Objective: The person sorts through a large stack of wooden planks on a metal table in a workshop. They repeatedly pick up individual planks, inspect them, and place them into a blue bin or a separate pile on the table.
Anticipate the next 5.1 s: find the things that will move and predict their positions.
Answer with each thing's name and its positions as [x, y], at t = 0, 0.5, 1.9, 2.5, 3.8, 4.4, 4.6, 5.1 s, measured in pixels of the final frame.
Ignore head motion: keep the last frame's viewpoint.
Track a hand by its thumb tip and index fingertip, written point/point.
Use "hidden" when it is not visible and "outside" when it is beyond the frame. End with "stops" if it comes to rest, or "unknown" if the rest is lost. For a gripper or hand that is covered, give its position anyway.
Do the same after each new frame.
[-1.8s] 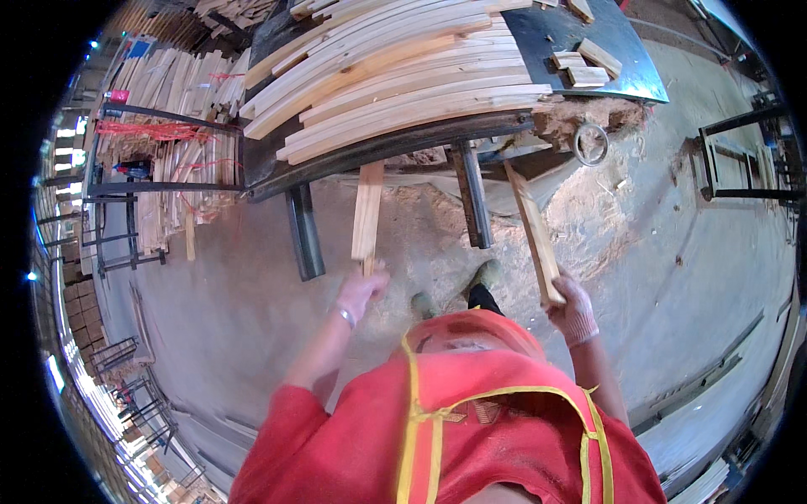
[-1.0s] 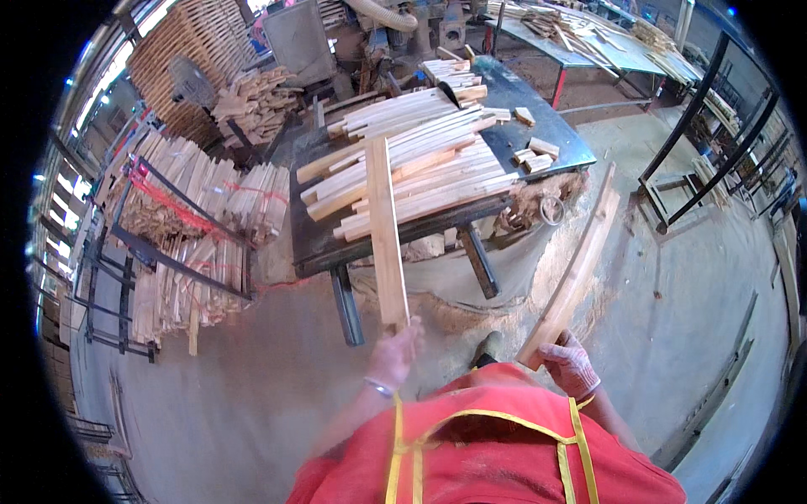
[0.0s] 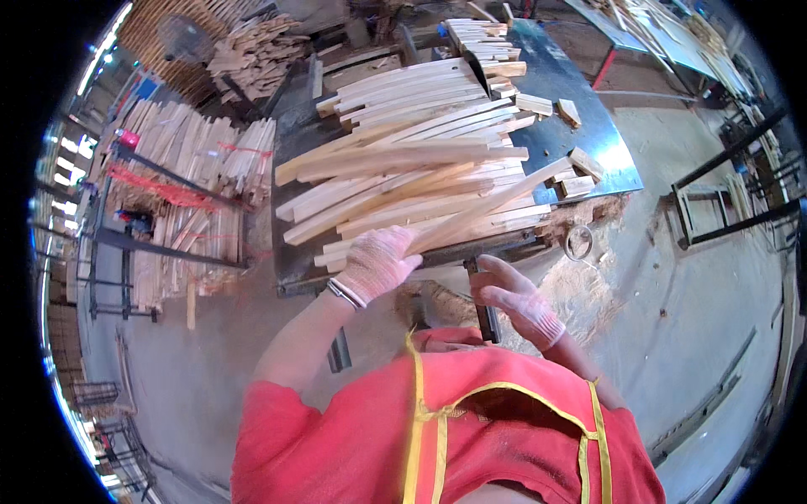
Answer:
wooden plank with a splintered end: [469, 215] [410, 195] [410, 195] hidden hidden hidden hidden hidden
reddish-brown wooden plank: hidden hidden hidden hidden [459, 232] [477, 225] [474, 219] [417, 127]
left hand: [418, 261]/[409, 236] [379, 175]/[386, 136] [376, 148]/[378, 138] [438, 163]/[426, 146] [431, 225]/[453, 182] [439, 239]/[447, 199] [431, 241]/[442, 209] [409, 133]/[416, 119]
right hand: [483, 289]/[479, 260] [426, 207]/[426, 197] [432, 252]/[447, 241] [433, 218]/[431, 226] [542, 211]/[539, 209] [572, 198]/[572, 194] [561, 211]/[562, 203] [457, 226]/[466, 220]

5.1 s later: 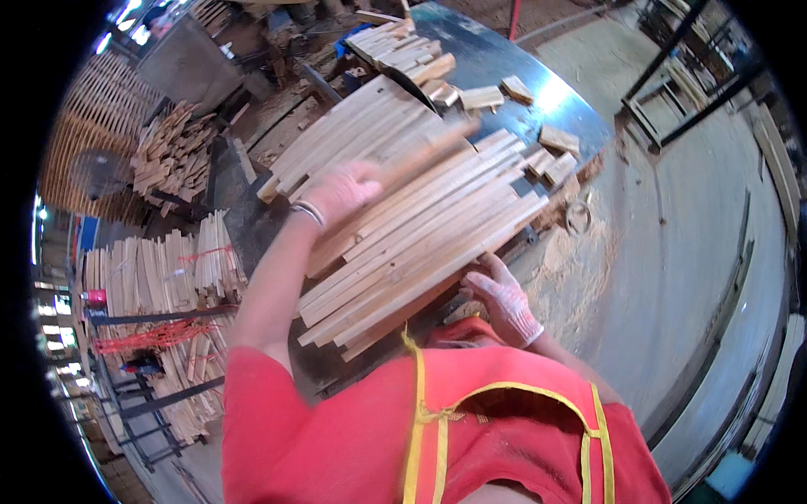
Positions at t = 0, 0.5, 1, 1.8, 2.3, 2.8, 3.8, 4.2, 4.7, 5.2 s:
bunch of planks with a dark knot hole: [338, 135] [338, 135] [363, 150] [357, 162] [358, 151] [432, 186] [426, 198] stops
narrow wooden plank: hidden hidden hidden hidden hidden hidden [390, 174] [390, 174] [402, 178] [399, 201]
left hand: [380, 191]/[379, 170] [398, 208]/[389, 191] [350, 177]/[334, 149] [314, 226]/[310, 171] [310, 204]/[309, 151] [380, 266]/[376, 205] [434, 277]/[411, 235] [429, 260]/[416, 227] [398, 182]/[394, 194] [400, 210]/[401, 201]
right hand: [473, 273]/[473, 254] [500, 289]/[502, 283] [521, 319]/[525, 305] [536, 329]/[535, 313] [525, 332]/[524, 319] [514, 327]/[512, 311] [518, 320]/[517, 307] [519, 321]/[518, 309] [526, 338]/[522, 320] [541, 355]/[535, 338]

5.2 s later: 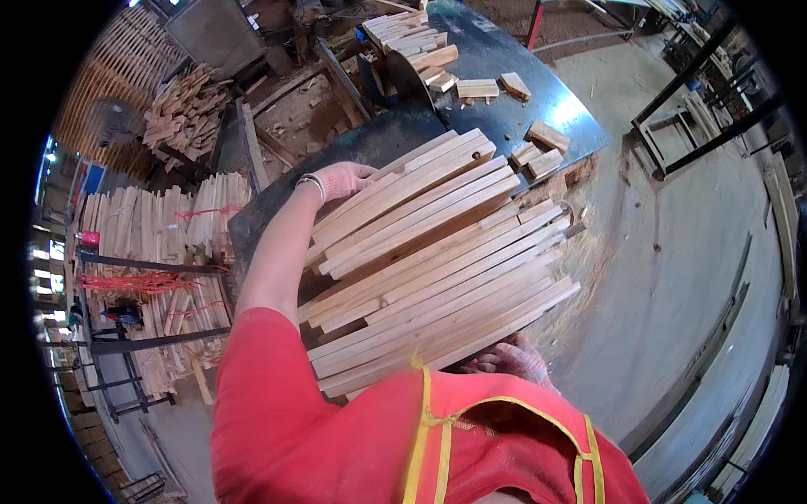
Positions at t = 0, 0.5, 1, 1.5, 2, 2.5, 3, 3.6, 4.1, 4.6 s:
bunch of planks with a dark knot hole: [397, 192] [397, 192] [397, 192] [426, 227] [436, 229] stops
narrow wooden plank: [378, 176] [381, 168] [385, 161] [400, 190] [411, 206] stops
pair of pale planks: hidden hidden hidden hidden hidden hidden hidden hidden [490, 339] [472, 340]
left hand: [378, 185]/[382, 178] [366, 177]/[373, 156] [374, 169]/[378, 149] [414, 211]/[405, 200] [502, 296]/[522, 254] [571, 390]/[581, 378] [589, 408]/[594, 399] [551, 389]/[570, 359] [446, 380]/[453, 353] [445, 382]/[446, 342]
right hand: [498, 347]/[495, 330] [497, 344]/[499, 331] [499, 344]/[493, 329] [508, 354]/[508, 338] [546, 338]/[545, 316] [517, 331]/[523, 313] [526, 364]/[528, 340] [539, 394]/[530, 365] [582, 312]/[581, 295] [563, 305]/[564, 279]

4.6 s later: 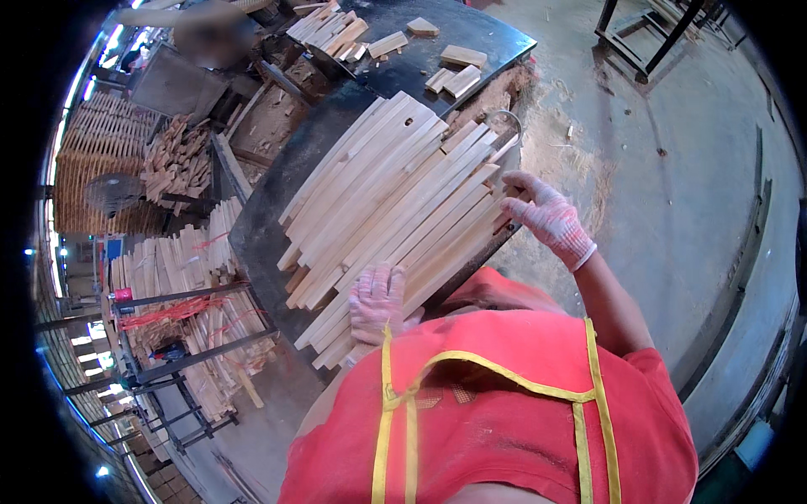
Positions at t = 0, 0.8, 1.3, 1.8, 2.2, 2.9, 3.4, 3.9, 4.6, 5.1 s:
pair of pale planks: [426, 265] [313, 155] [355, 128] [338, 131] stops
bunch of long pinkish planks: hidden hidden hidden [409, 208] [411, 210] [303, 148] [330, 127] [330, 125] [323, 124] [323, 124]
small bunch of tan planks: hidden hidden hidden hidden hidden hidden [401, 234] [401, 234] [397, 218] [307, 111]
left hand: [416, 315]/[400, 271] [306, 223]/[284, 182] [357, 134]/[347, 117] [362, 168]/[342, 133] [410, 254]/[383, 202] [304, 167]/[307, 130] [350, 121]/[337, 103] [334, 132]/[317, 119] [389, 253]/[378, 216] [298, 139]/[289, 112]
right hand: [504, 204]/[505, 180] [544, 213]/[541, 196] [538, 248]/[543, 237] [563, 173]/[564, 159] [506, 113]/[491, 114] [573, 134]/[559, 122] [569, 216]/[569, 207] [555, 227]/[557, 216] [462, 139]/[463, 128] [554, 143]/[552, 131]

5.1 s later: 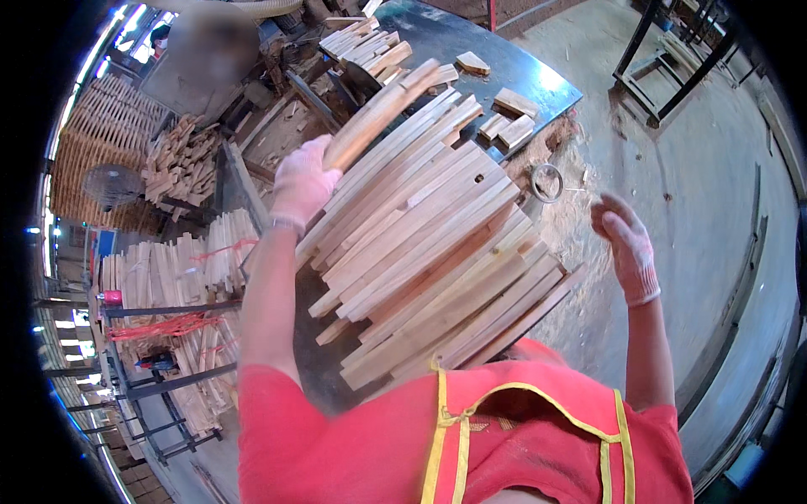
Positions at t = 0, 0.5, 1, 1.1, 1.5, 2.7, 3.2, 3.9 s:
small bunch of tan planks: [349, 141] [371, 152] [362, 148] stops
thick bunch of wooden planks: hidden hidden [458, 292] [458, 292] [465, 293] [454, 267] [454, 267] [463, 271]
left hand: [339, 173]/[329, 139] [376, 149]/[358, 142] [453, 335]/[439, 283] [439, 340]/[423, 294] [440, 334]/[438, 298] [474, 333]/[474, 291] [493, 353]/[495, 309] [461, 310]/[467, 263]
right hand: [609, 215]/[602, 198] [611, 279]/[611, 265] [589, 271]/[597, 242] [582, 289]/[588, 262] [521, 336]/[523, 303] [573, 270]/[572, 251] [580, 267]/[573, 249] [527, 325]/[523, 307]

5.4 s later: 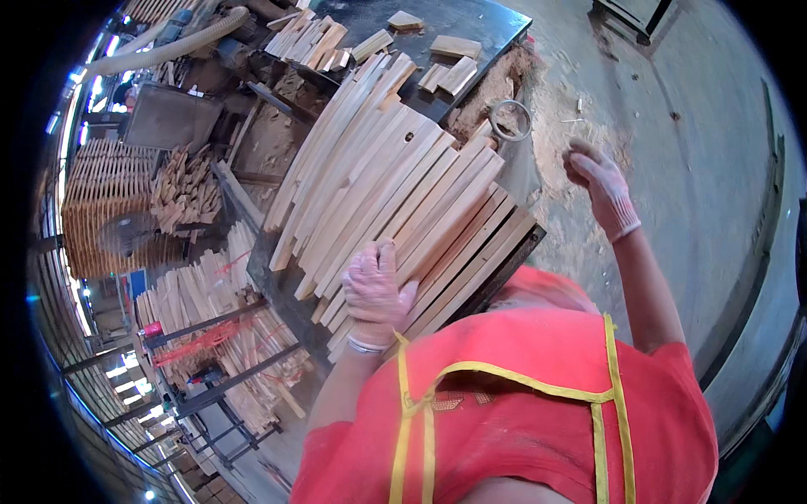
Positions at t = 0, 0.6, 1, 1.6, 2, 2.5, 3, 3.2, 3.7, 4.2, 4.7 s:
thick bunch of wooden planks: [414, 237] [415, 234] [287, 174] [303, 150] [314, 161] [324, 141] [334, 136] [328, 139] [322, 137] [314, 132] [301, 124]
left hand: [411, 282]/[387, 241] [410, 292]/[379, 238] [287, 238]/[248, 191] [291, 182]/[274, 147] [302, 195]/[287, 155] [323, 159]/[303, 130] [322, 152]/[304, 138] [307, 159]/[298, 165] [297, 148]/[294, 162] [287, 136]/[287, 150] [281, 129]/[279, 141]
right hand: [575, 154]/[569, 143] [583, 206]/[576, 192] [548, 227]/[549, 198] [503, 273]/[502, 236] [512, 278]/[508, 242] [555, 302]/[555, 264] [544, 293]/[541, 258] [515, 307]/[500, 283] [475, 299]/[448, 283] [446, 280]/[423, 265] [411, 271]/[389, 253]

